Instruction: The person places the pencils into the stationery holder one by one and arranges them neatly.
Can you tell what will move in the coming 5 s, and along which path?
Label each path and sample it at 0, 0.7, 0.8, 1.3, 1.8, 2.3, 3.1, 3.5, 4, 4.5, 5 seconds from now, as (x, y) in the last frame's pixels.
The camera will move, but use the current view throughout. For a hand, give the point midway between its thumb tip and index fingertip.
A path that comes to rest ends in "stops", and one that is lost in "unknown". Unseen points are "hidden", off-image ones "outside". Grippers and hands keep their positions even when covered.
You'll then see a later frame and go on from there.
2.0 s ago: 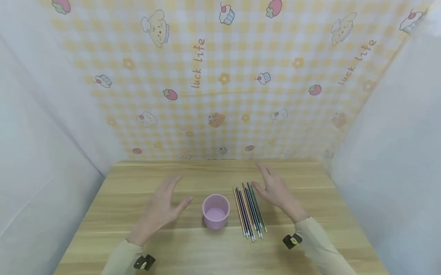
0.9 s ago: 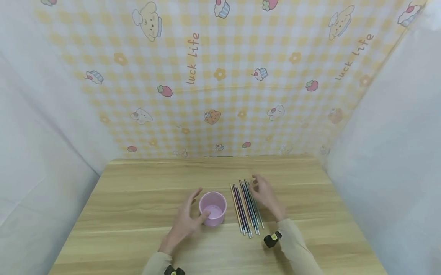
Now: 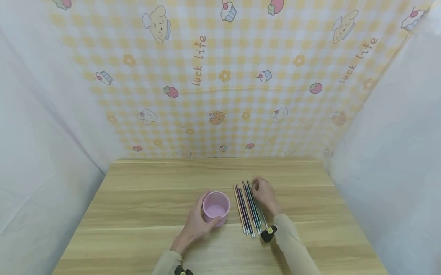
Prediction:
green pencil: (260, 206) (261, 207) (262, 207) (259, 201) (254, 187) (238, 173) (213, 189) (210, 198) (209, 198) (216, 196) (216, 196)
right hand: (250, 187) (252, 187) (252, 185) (251, 178) (250, 162) (237, 150) (209, 171) (205, 181) (204, 182) (217, 174) (234, 162)

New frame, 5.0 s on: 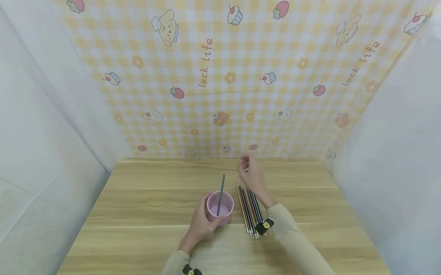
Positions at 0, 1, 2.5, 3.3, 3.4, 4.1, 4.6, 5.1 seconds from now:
black pencil: (257, 203) (257, 203) (263, 200) (254, 178) (252, 177) (230, 179) (226, 188) (224, 194)
right hand: (238, 162) (251, 172) (254, 176) (250, 154) (248, 152) (232, 154) (228, 166) (226, 176)

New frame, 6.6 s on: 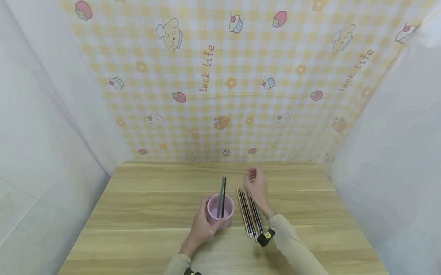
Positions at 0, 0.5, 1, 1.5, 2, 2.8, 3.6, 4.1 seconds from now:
green pencil: (257, 212) (257, 212) (257, 212) (258, 213) (259, 214) (258, 204) (246, 188) (235, 182)
right hand: (245, 175) (251, 180) (251, 189) (252, 195) (251, 195) (249, 181) (242, 164) (233, 158)

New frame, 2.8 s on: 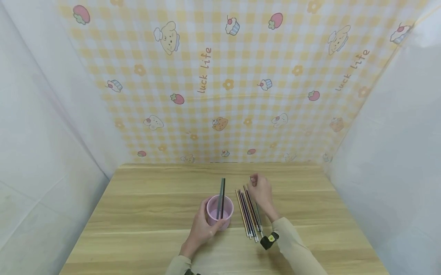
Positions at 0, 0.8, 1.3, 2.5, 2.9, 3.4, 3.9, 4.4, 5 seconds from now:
green pencil: (256, 205) (244, 188) (233, 182) (223, 198) stops
right hand: (248, 182) (241, 165) (232, 158) (222, 182) (227, 181) (238, 175) (244, 175) (247, 183) (248, 193)

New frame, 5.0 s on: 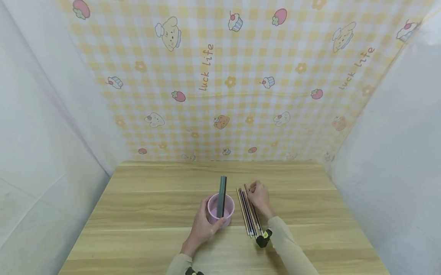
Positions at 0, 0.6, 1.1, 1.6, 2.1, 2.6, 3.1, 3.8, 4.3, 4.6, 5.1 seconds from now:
dark striped pencil: (255, 211) (256, 211) (257, 205) (252, 194) (246, 184) (235, 179) (229, 189) (227, 196) stops
right hand: (249, 192) (249, 192) (251, 183) (249, 172) (248, 160) (238, 156) (231, 169) (228, 178) (234, 177) (240, 177) (246, 181)

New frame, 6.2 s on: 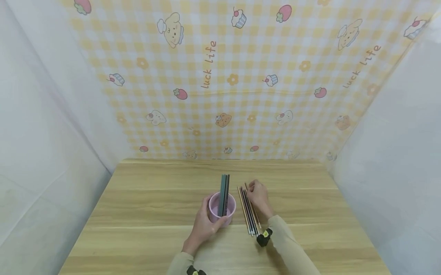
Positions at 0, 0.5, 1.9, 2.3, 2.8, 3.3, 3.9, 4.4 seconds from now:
red striped pencil: (252, 206) (253, 207) (245, 184) (234, 180) (223, 189) (218, 197) stops
right hand: (247, 190) (247, 192) (244, 164) (235, 160) (221, 172) (217, 181) (226, 175) (237, 170)

